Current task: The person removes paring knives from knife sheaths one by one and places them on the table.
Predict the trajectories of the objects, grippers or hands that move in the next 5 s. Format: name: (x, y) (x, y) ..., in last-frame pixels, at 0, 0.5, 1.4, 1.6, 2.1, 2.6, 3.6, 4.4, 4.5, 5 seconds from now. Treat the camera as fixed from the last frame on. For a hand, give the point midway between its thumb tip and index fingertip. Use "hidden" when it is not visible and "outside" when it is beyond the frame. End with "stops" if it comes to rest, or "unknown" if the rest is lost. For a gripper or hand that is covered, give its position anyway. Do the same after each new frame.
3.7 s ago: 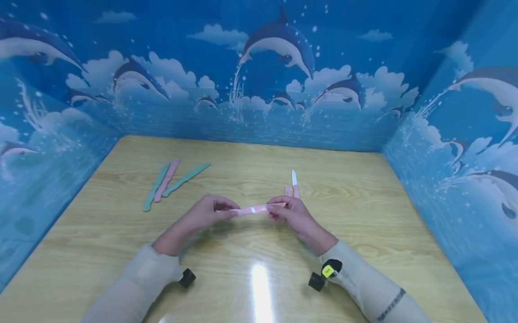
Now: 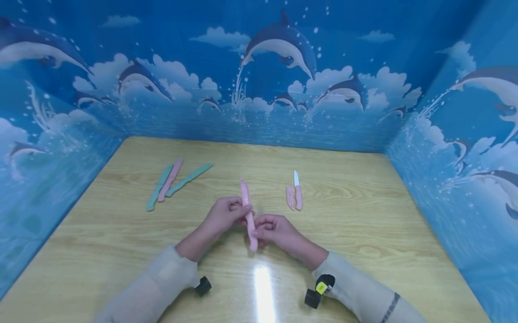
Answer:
pink-handled paring knife: (250, 220) (251, 216) (259, 214) stops
pink knife sheath: (244, 194) (236, 197) (238, 212) (240, 213) (239, 214) (244, 217) stops
left hand: (250, 209) (244, 205) (238, 207) (240, 211) (244, 216) (244, 217) (242, 215) (245, 218) stops
right hand: (251, 231) (258, 225) (275, 214) (276, 213) (277, 213) (275, 214) (267, 214) stops

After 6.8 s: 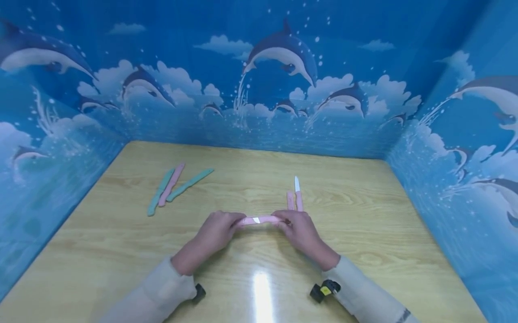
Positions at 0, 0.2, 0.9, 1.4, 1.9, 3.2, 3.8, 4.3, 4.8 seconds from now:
pink knife sheath: (245, 221) (245, 220) (245, 219) (245, 218) (244, 217) (237, 218) (235, 217) stops
left hand: (244, 223) (244, 222) (243, 220) (243, 220) (242, 220) (236, 218) (234, 218) (232, 217) (229, 218)

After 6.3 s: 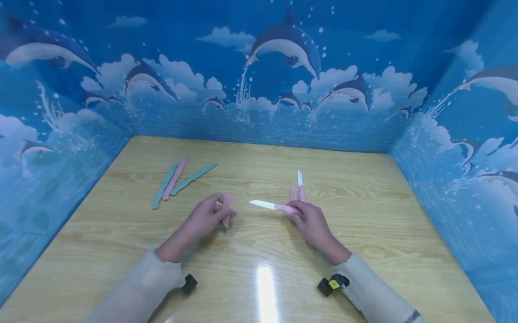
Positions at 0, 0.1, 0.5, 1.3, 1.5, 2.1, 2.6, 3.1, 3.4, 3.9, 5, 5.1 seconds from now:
pink-handled paring knife: (277, 206) (278, 206) (279, 204) (293, 198) (294, 198) (293, 197) (292, 196) (287, 194) (290, 192) (283, 191) (287, 186) (287, 185)
pink knife sheath: (227, 209) (227, 210) (231, 213) (232, 214) (232, 214) (233, 214) (238, 208) (248, 205) (250, 205) (258, 200) (267, 199) (268, 199)
left hand: (229, 210) (228, 210) (231, 211) (233, 212) (233, 212) (234, 211) (240, 204) (247, 201) (249, 201) (257, 198) (265, 196) (266, 195)
right hand: (286, 210) (286, 210) (286, 210) (289, 207) (290, 209) (288, 211) (289, 207) (286, 206) (287, 205) (281, 203) (285, 197) (286, 196)

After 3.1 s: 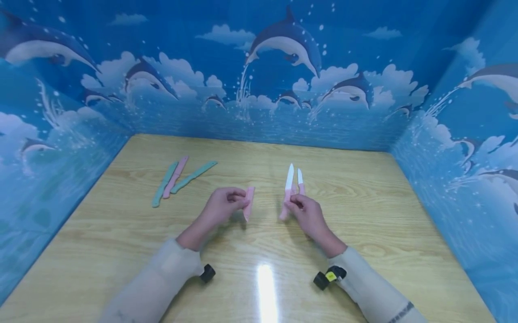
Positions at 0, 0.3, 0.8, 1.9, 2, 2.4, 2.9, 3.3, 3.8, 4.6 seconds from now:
pink knife sheath: (248, 203) (251, 203) (258, 198) (268, 197) (268, 197) (273, 193) stops
left hand: (247, 199) (249, 199) (257, 196) (265, 194) (266, 193) (271, 191) (274, 192) (271, 187) (272, 190) (267, 188)
right hand: (286, 204) (287, 203) (281, 202) (285, 195) stops

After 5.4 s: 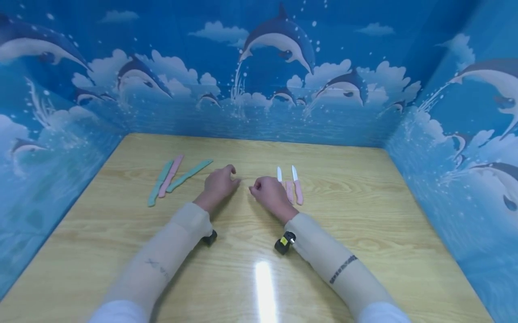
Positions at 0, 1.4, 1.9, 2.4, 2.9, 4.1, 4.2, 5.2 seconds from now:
green sheathed paring knife: (189, 175) (189, 175) (189, 175) (189, 174) (188, 175) (205, 177) (206, 177) (232, 196)
left hand: (236, 177) (198, 174) (190, 175) (184, 176) (184, 181) (198, 180) (199, 179) (222, 196)
right hand: (251, 191) (230, 178) (216, 171) (202, 162) (199, 170) (216, 173) (218, 174) (247, 197)

